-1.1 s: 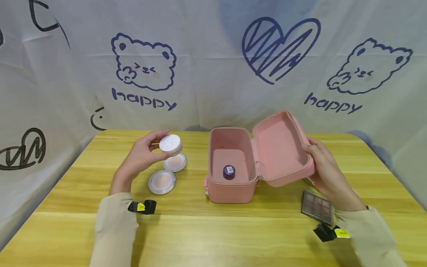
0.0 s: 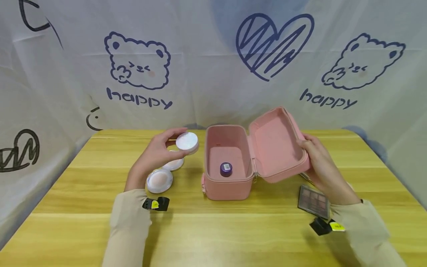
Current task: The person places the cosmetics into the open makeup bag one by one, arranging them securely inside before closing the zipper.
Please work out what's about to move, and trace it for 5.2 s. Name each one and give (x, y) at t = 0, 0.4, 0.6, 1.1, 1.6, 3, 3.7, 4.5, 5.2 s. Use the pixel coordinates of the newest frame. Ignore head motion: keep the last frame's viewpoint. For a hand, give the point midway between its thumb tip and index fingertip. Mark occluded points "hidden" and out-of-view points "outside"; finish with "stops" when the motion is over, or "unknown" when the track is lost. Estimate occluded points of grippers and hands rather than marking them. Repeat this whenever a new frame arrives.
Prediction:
round white-lidded powder jar: (187, 142) (197, 144) (204, 144) (219, 147) (234, 157) (238, 175) stops
left hand: (188, 141) (198, 143) (205, 143) (219, 147) (233, 155) (239, 152) (241, 154) (239, 163) (226, 165)

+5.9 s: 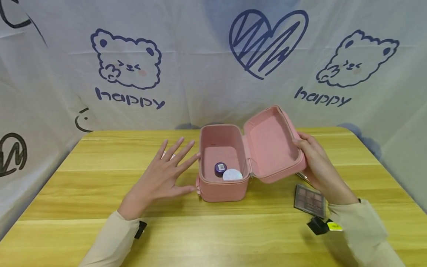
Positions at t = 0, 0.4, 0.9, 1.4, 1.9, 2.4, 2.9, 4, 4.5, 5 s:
clear round compact with peach powder: (152, 184) (152, 184) (152, 184) (152, 184) (152, 184) (153, 186) (155, 182) (152, 165) (156, 158) (169, 150)
left hand: (197, 169) (186, 171) (168, 168) (152, 173) (155, 178) (156, 181) (157, 179) (152, 162) (156, 156) (168, 149)

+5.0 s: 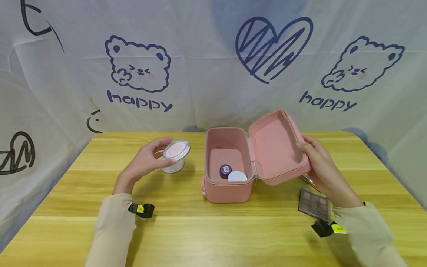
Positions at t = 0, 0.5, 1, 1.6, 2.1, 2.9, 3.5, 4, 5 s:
clear round compact with peach powder: (176, 151) (186, 143) (193, 139) (216, 136) (227, 141) (234, 152) (232, 161) stops
left hand: (175, 150) (184, 144) (191, 140) (213, 138) (224, 142) (230, 153) (230, 136) unknown

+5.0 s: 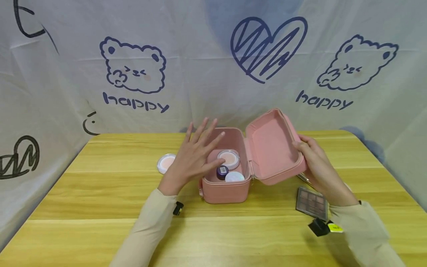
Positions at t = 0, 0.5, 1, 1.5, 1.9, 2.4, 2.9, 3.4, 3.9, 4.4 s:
left hand: (221, 144) (200, 149) (189, 156) (178, 156) (175, 155) (173, 161) (173, 164) (174, 162) (171, 159) (169, 156)

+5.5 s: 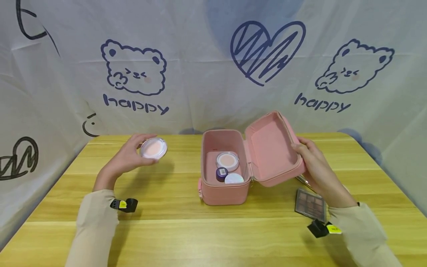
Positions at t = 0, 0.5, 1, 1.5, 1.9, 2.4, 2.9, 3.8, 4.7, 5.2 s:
clear round compact with peach powder: (154, 149) (157, 146) (162, 146) (168, 142) (173, 141) (174, 137) (178, 138) (189, 139) (196, 140) (201, 141)
left hand: (159, 148) (162, 145) (166, 145) (172, 142) (176, 141) (178, 137) (181, 139) (193, 139) (199, 141) (204, 142)

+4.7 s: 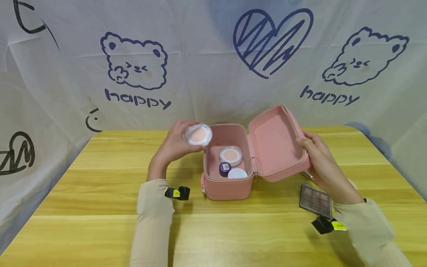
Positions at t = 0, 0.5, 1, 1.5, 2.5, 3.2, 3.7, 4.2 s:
clear round compact with peach powder: (199, 135) (203, 136) (217, 141) (228, 149) stops
left hand: (201, 137) (206, 138) (218, 142) (230, 150) (228, 139) (205, 137) (203, 151) (206, 156)

